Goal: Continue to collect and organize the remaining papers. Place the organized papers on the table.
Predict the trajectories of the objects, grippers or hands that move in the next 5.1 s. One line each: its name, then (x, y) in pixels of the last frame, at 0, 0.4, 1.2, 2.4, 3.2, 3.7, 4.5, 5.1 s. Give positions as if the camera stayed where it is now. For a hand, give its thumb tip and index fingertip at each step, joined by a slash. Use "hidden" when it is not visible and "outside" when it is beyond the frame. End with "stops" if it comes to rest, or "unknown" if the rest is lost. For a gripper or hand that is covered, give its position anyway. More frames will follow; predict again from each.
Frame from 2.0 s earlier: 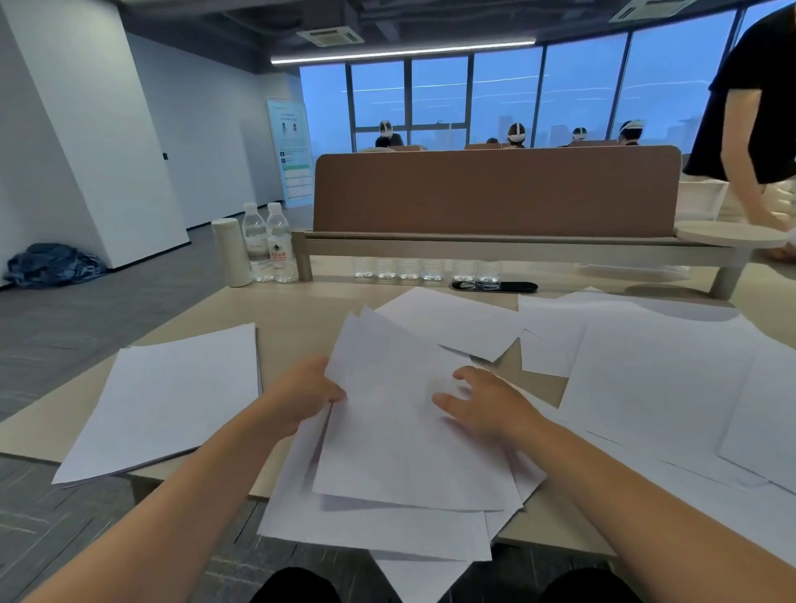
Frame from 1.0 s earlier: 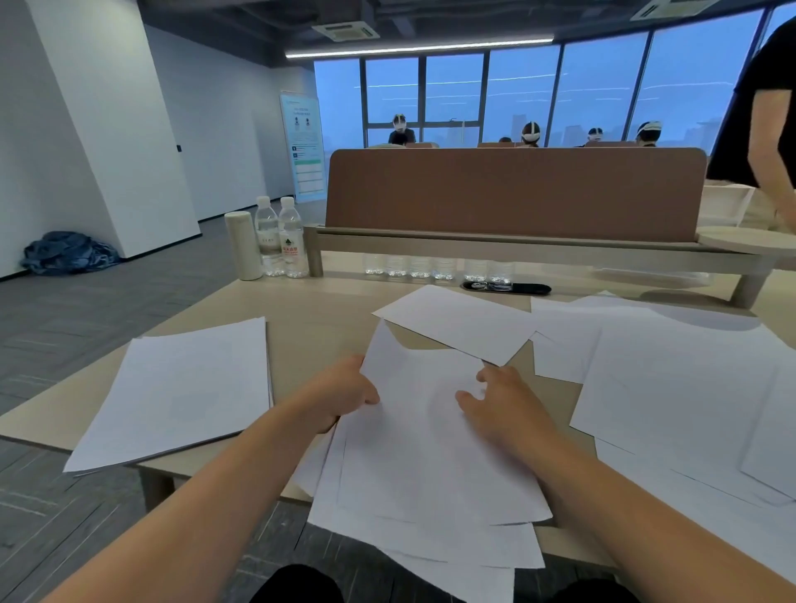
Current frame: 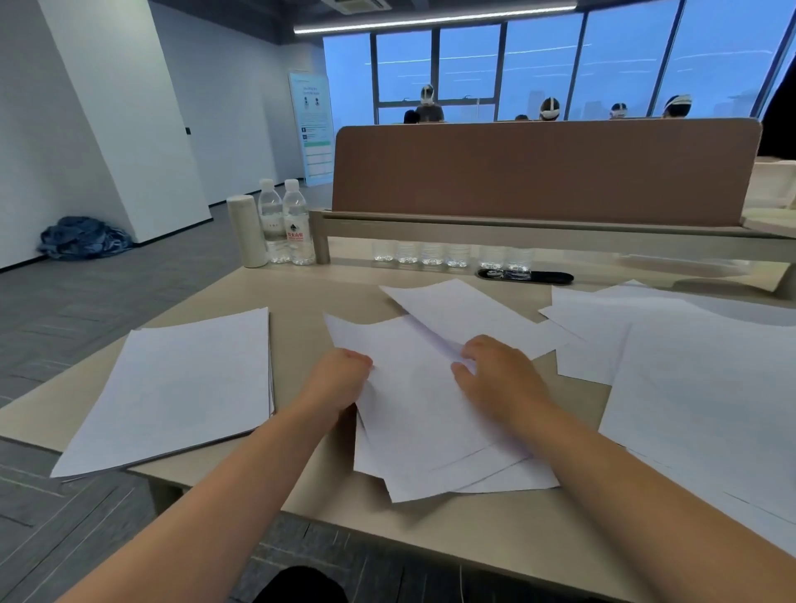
bundle of white paper sheets: (425, 408) (429, 397) (488, 376) outside outside (795, 439) (727, 408) (735, 424)
left hand: (365, 371)/(374, 368) (388, 377)/(350, 334) (430, 360)/(429, 314) (731, 415)/(748, 418) (728, 386)/(739, 391) (719, 392)/(725, 393) (639, 370)/(645, 357) (645, 381)/(649, 372)
right hand: (458, 358)/(464, 360) (442, 371)/(449, 393) (555, 355)/(556, 383) outside outside outside outside outside

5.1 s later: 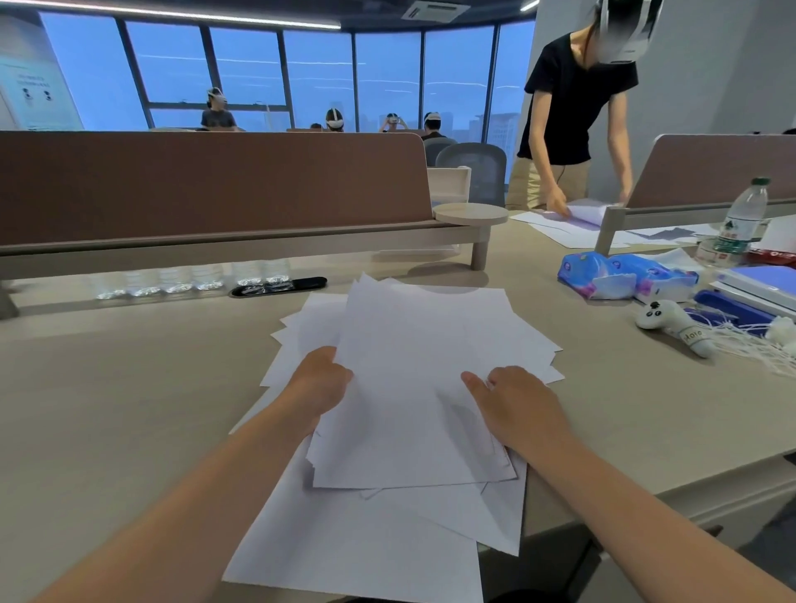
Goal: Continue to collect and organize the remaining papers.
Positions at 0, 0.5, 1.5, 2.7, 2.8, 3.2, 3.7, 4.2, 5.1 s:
bundle of white paper sheets: (410, 388) (397, 398) (398, 408) (411, 401) (419, 402) (426, 404) (428, 403) (378, 374) (389, 385)
left hand: (346, 372)/(353, 362) (338, 375)/(340, 371) (336, 376)/(332, 367) (346, 384)/(349, 381) (346, 384)/(353, 377) (350, 382)/(353, 370) (361, 388)/(363, 378) (308, 373)/(314, 363) (321, 372)/(323, 364)
right hand: (470, 371)/(501, 404) (464, 355)/(500, 384) (468, 380)/(467, 340) (495, 367)/(505, 367) (496, 366)/(504, 359) (503, 368)/(512, 351) (505, 381)/(494, 350) (447, 362)/(471, 390) (470, 363)/(487, 371)

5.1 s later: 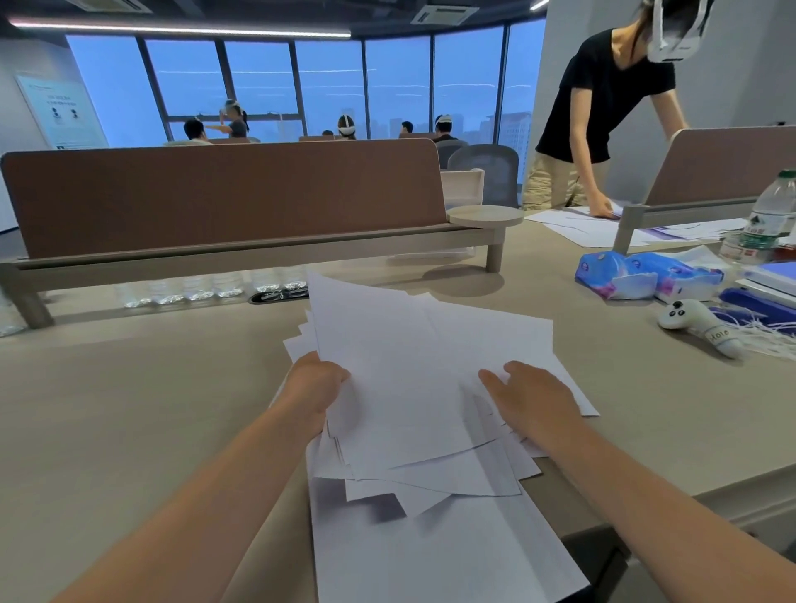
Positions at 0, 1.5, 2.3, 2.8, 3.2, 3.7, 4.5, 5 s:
bundle of white paper sheets: (408, 388) (440, 409) (412, 369) (386, 382) (396, 397) (399, 405) (393, 378) (410, 402)
left hand: (341, 376)/(342, 368) (384, 380)/(381, 377) (355, 375)/(358, 365) (313, 384)/(317, 376) (327, 398)/(339, 390) (325, 394)/(326, 382) (343, 382)/(346, 372) (353, 383)/(354, 375)
right hand: (489, 366)/(506, 373) (496, 391)/(513, 363) (481, 355)/(492, 361) (455, 374)/(489, 403) (469, 365)/(495, 380) (479, 354)/(498, 379) (479, 369)/(497, 393) (482, 374)/(496, 391)

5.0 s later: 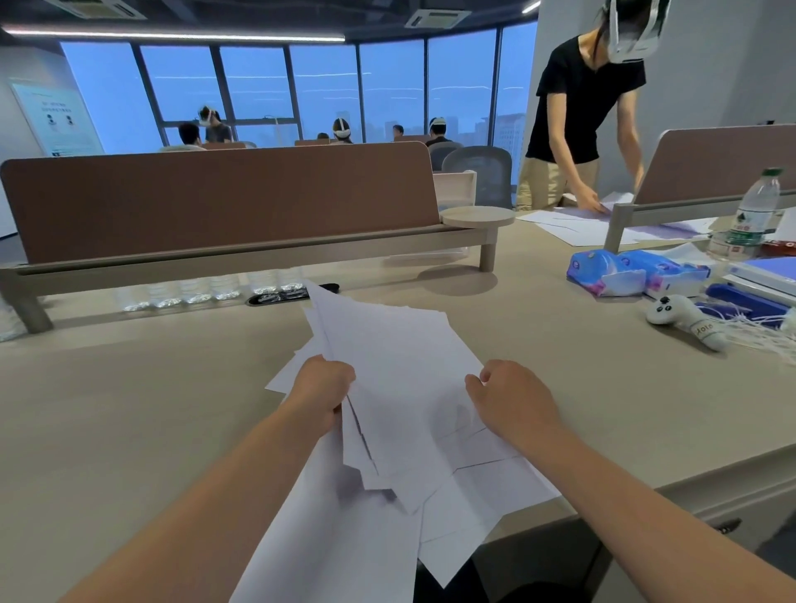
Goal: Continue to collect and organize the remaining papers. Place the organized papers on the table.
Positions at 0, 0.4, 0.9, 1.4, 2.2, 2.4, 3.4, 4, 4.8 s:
bundle of white paper sheets: (404, 398) (395, 387) (358, 444) (349, 459) (391, 433) (397, 433) (391, 401) (353, 329) (316, 304)
left hand: (348, 380)/(349, 372) (342, 384)/(343, 365) (299, 424)/(290, 409) (263, 439)/(264, 422) (307, 423)/(308, 410) (313, 418)/(312, 408) (318, 407)/(330, 376) (271, 345)/(276, 309) (235, 279)/(243, 260)
right hand: (473, 370)/(487, 386) (477, 378)/(487, 401) (427, 414)/(455, 439) (398, 444)/(437, 424) (448, 398)/(470, 398) (453, 395)/(475, 386) (459, 367)/(515, 373) (425, 320)/(413, 335) (376, 288)/(380, 281)

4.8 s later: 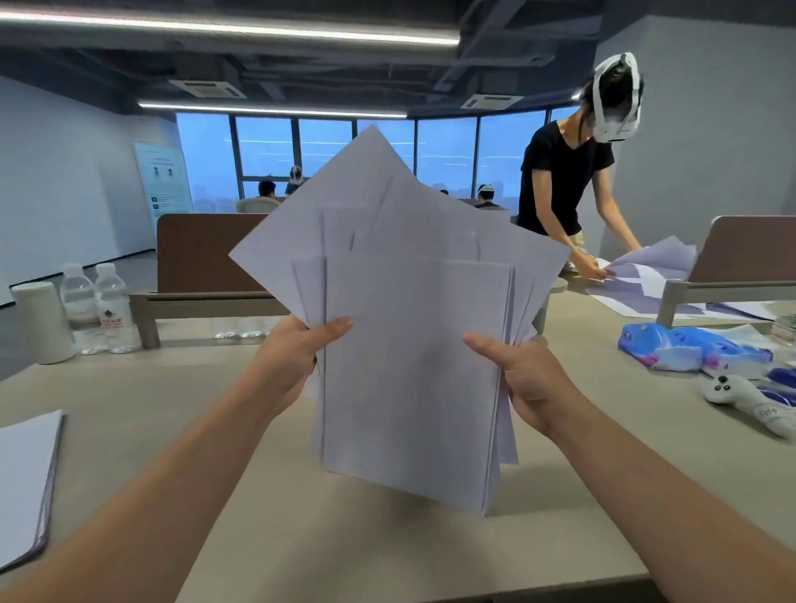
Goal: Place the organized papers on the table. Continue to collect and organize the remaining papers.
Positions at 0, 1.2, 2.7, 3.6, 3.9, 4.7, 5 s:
bundle of white paper sheets: (410, 348) (408, 349) (411, 371) (414, 358) (412, 371) (347, 366) (251, 387)
left hand: (352, 323)/(354, 308) (343, 315)/(347, 301) (371, 300)/(365, 292) (380, 347)/(382, 342) (377, 343)/(373, 328) (308, 405)/(305, 397) (141, 432)/(154, 417)
right hand: (461, 340)/(463, 335) (481, 319)/(487, 322) (466, 308)/(465, 305) (449, 359)/(450, 357) (451, 362)/(452, 357) (388, 398)/(388, 391) (284, 407)/(276, 397)

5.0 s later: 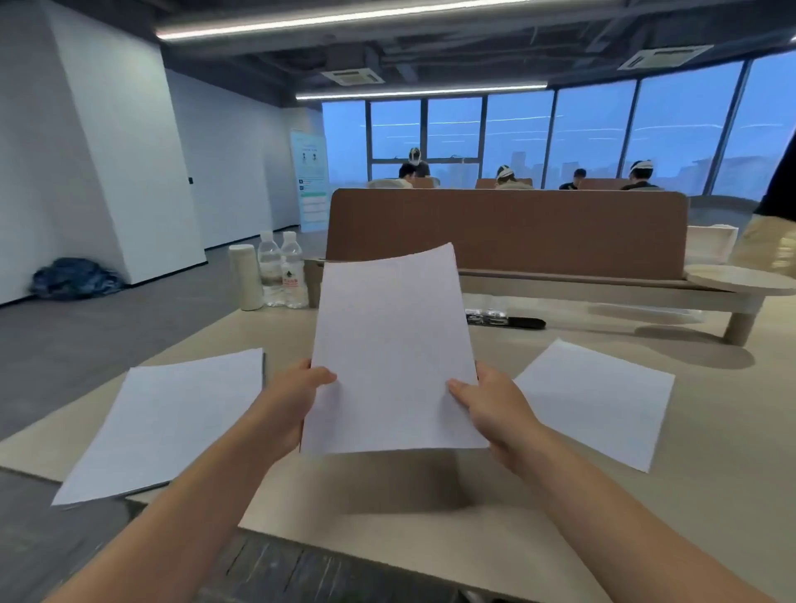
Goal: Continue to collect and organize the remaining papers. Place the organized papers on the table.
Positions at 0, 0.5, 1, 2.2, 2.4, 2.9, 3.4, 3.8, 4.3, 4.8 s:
bundle of white paper sheets: (392, 354) (215, 385) (180, 416) stops
single white paper sheet: (597, 398) (597, 398) hidden (571, 392) (521, 399) (473, 411) (395, 379) (278, 387) (230, 419) (231, 426)
left hand: (332, 378)/(338, 367) (122, 423)/(143, 406) (72, 439)/(107, 418) (441, 402)/(451, 399) (462, 399)/(469, 395) (460, 408)/(460, 406) (346, 399)/(360, 380) (176, 407)/(192, 399) (86, 439)/(96, 432) (83, 424)/(80, 429)
right hand: (451, 379)/(442, 367) (278, 399)/(281, 408) (237, 409)/(232, 417) (521, 414)/(539, 415) (525, 421)/(534, 442) (526, 432)/(525, 435) (461, 405)/(467, 416) (318, 397)/(313, 402) (238, 415)/(243, 420) (248, 418)/(254, 416)

